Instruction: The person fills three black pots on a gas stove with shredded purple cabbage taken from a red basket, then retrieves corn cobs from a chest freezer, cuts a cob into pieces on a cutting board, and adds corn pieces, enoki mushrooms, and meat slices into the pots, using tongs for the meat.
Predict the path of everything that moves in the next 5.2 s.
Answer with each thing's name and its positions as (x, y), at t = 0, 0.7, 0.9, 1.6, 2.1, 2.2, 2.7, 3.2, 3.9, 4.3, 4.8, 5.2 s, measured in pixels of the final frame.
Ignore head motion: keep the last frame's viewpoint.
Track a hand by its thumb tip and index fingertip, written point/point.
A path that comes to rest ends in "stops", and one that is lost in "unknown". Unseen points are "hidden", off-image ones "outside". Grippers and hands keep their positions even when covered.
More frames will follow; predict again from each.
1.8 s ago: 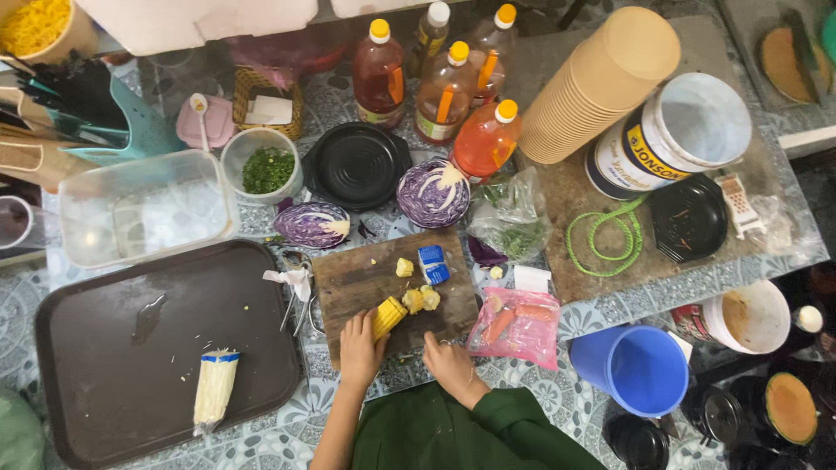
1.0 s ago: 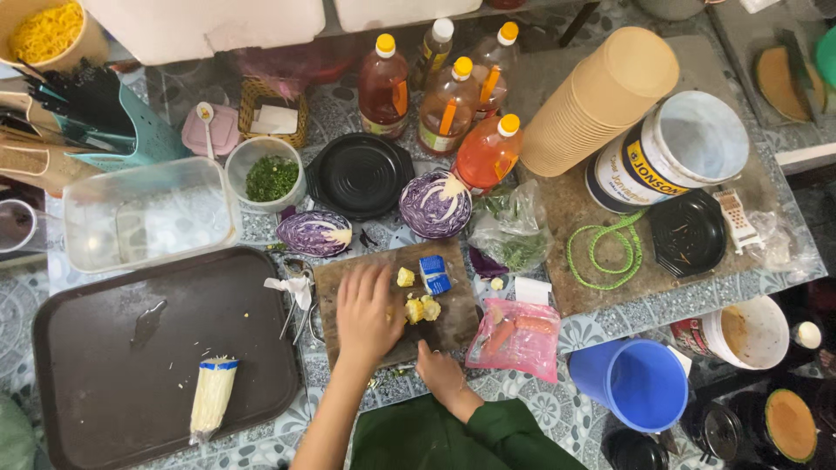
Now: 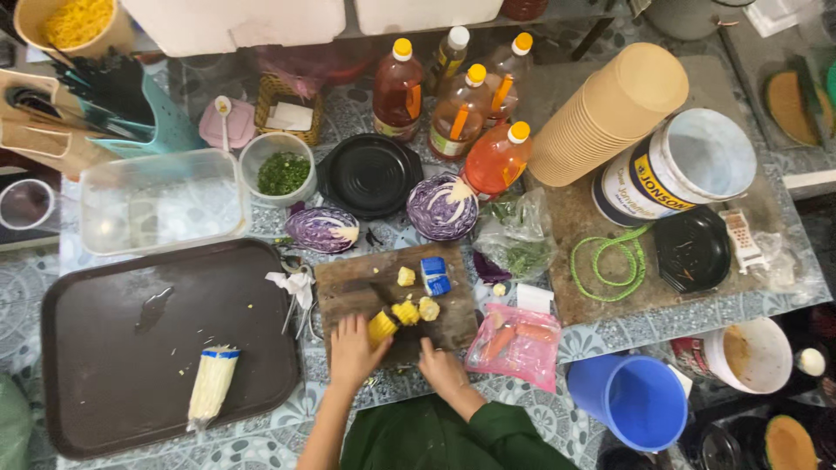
green-handled knife: (409, 326) (399, 335) (401, 335) (406, 334) (401, 326) (401, 324) (396, 326) (396, 330) (403, 331) (401, 332) (398, 317) (449, 319)
corn cob: (380, 328) (379, 334) (380, 334) (372, 337) (372, 337) (372, 337) (372, 326) (373, 326) (379, 337) (379, 337) (348, 316) (341, 309)
left hand: (386, 336)/(366, 310) (385, 348)/(371, 321) (384, 349)/(371, 323) (408, 290)/(397, 252) (414, 285)/(401, 242) (393, 272)/(374, 235) (377, 338)/(362, 318) (380, 338)/(363, 317) (422, 269)/(404, 228) (392, 285)/(370, 251) (355, 326)/(334, 303) (396, 317)/(392, 294)
right hand: (424, 358)/(427, 341) (414, 364)/(417, 346) (415, 365)/(417, 346) (409, 364)/(413, 343) (406, 355)/(409, 329) (405, 357)/(410, 333) (406, 356)/(409, 341) (406, 359)/(410, 341) (407, 367)/(412, 343) (409, 362)/(411, 342) (417, 358)/(424, 337) (470, 363)/(475, 337)

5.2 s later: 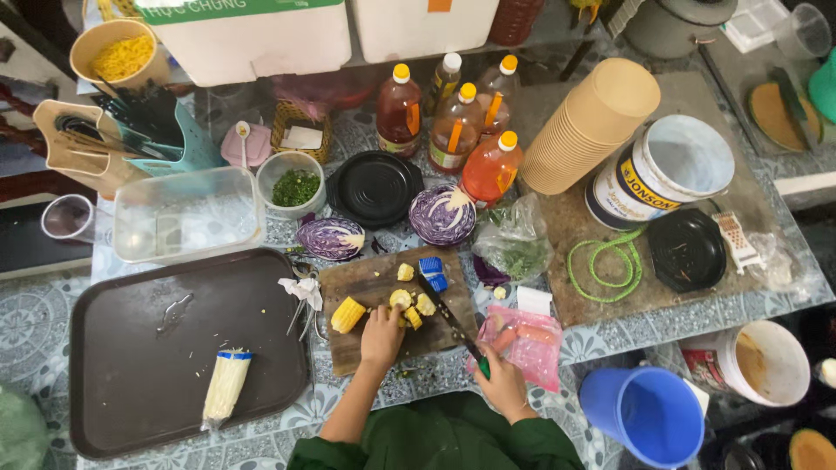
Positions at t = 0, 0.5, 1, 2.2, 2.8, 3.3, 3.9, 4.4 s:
green-handled knife: (453, 325) (458, 325) (386, 295) hidden hidden hidden hidden hidden
round corn slice: hidden hidden (354, 356) outside hidden outside hidden hidden
round corn slice: hidden hidden (351, 382) outside hidden hidden hidden hidden
left hand: (403, 326)/(398, 303) (425, 320)/(407, 302) (358, 347)/(357, 347) outside unknown
right hand: (476, 368)/(480, 342) (485, 364)/(486, 337) (416, 314)/(421, 290) outside unknown

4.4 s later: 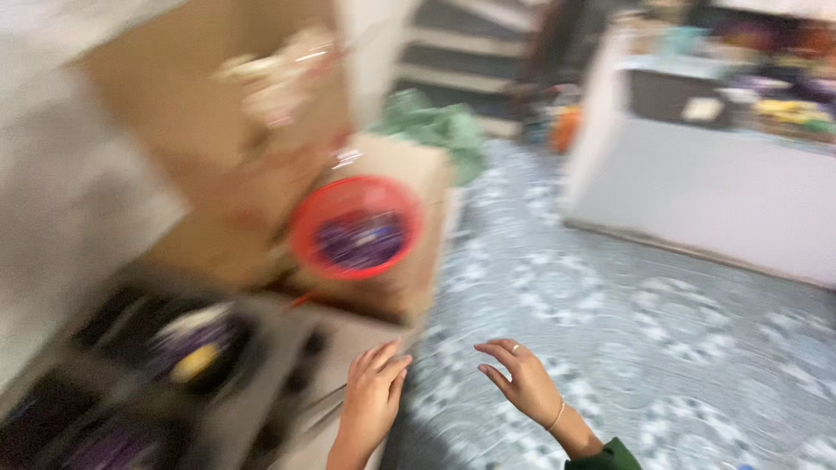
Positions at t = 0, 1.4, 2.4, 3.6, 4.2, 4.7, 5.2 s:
packet of enoki mushrooms: (701, 110) (698, 119) (519, 137) (319, 318) (218, 431) (182, 372) (155, 350)
left hand: (404, 371)/(405, 361) (586, 140)/(584, 129) (523, 139)/(510, 136) (326, 315)/(297, 322) (235, 414)/(199, 417) (210, 367)/(187, 366) (182, 350)/(164, 343)
right hand: (485, 371)/(485, 360) (685, 124)/(697, 120) (553, 132)/(534, 112) (308, 289)/(292, 304) (199, 412)/(196, 407) (171, 350)/(172, 348) (150, 323)/(155, 321)

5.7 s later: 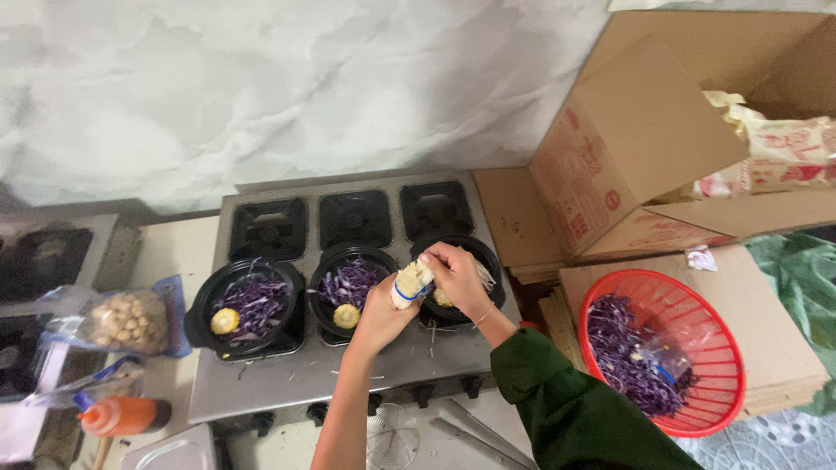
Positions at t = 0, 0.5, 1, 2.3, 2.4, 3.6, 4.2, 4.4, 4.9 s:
packet of enoki mushrooms: (409, 285) (355, 295) (312, 332) (346, 381) (321, 374) (195, 315) (236, 345) (244, 344) (250, 346)
small bunch of enoki mushrooms: hidden (362, 258) (370, 275) (386, 292) stops
small bunch of enoki mushrooms: hidden hidden hidden hidden hidden (288, 273) (278, 298) stops
left hand: (418, 300)/(412, 285) (361, 309)/(350, 296) (326, 339)/(311, 325) (356, 377)/(343, 362) (331, 372)/(321, 352) (197, 321)/(186, 298) (256, 334)/(243, 324) (266, 331)/(251, 322) (266, 336)/(248, 323)
right hand: (421, 256)/(423, 261) (348, 266)/(366, 261) (383, 285)/(366, 281) (336, 346)/(339, 347) (317, 344)/(321, 341) (297, 287)/(301, 285) (241, 334)/(235, 325) (241, 340)/(239, 331) (261, 315)/(261, 317)

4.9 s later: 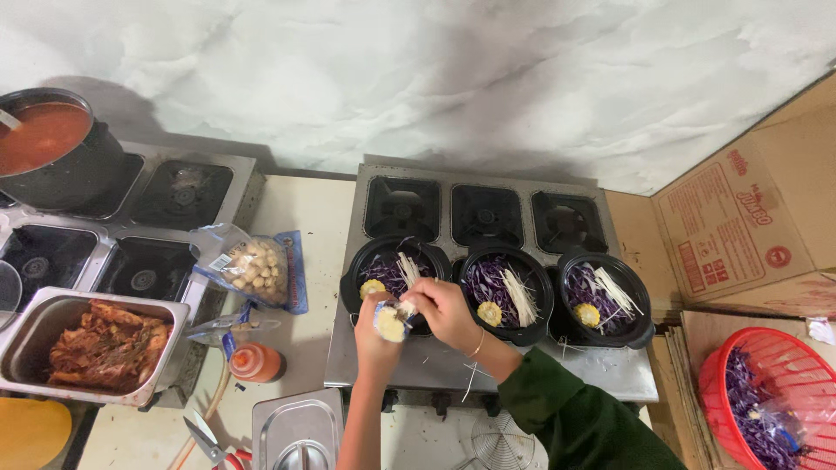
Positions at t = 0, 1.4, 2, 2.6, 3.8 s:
packet of enoki mushrooms: (389, 322) (561, 410) (680, 430) (654, 375) (569, 370)
small bunch of enoki mushrooms: (408, 308) (423, 280) stops
left hand: (404, 316)/(392, 299) (559, 399)/(556, 386) (664, 424)/(659, 403) (647, 391)/(642, 372) (569, 375)/(564, 367)
right hand: (412, 295)/(409, 297) (568, 395)/(564, 388) (698, 409)/(690, 405) (666, 363)/(664, 364) (589, 302)/(584, 296)

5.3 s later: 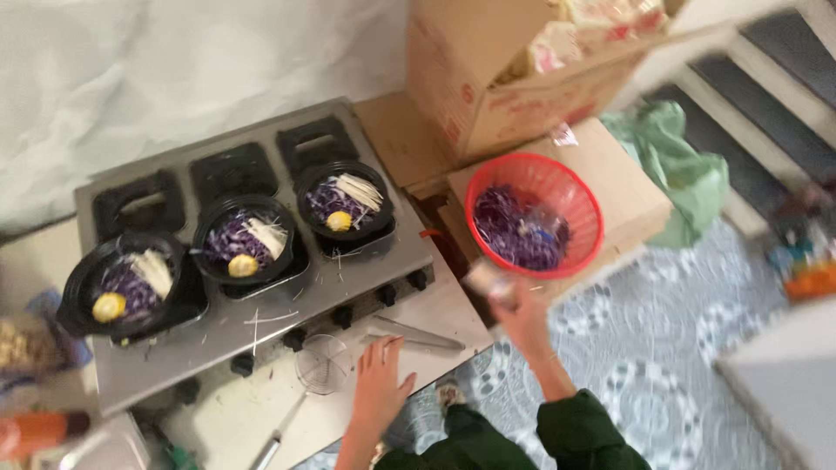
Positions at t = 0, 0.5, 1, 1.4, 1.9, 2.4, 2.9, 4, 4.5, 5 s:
packet of enoki mushrooms: (491, 283) (510, 217) stops
nearly empty clear and blue bag of meatballs: outside outside outside outside outside outside outside (306, 350) (292, 351) (250, 349)
left hand: (413, 377)/(401, 341) (388, 337)/(383, 332) (327, 402)/(302, 386) outside outside outside outside (265, 352)/(307, 328) (257, 342)/(274, 336) (203, 361)/(230, 352)
right hand: (492, 299)/(502, 280) (426, 300)/(420, 290) (171, 426)/(166, 420) (53, 360)/(50, 358) (25, 333)/(33, 332) outside outside/(217, 462) (294, 421)/(303, 393) (309, 315)/(288, 331) (279, 305)/(261, 319)

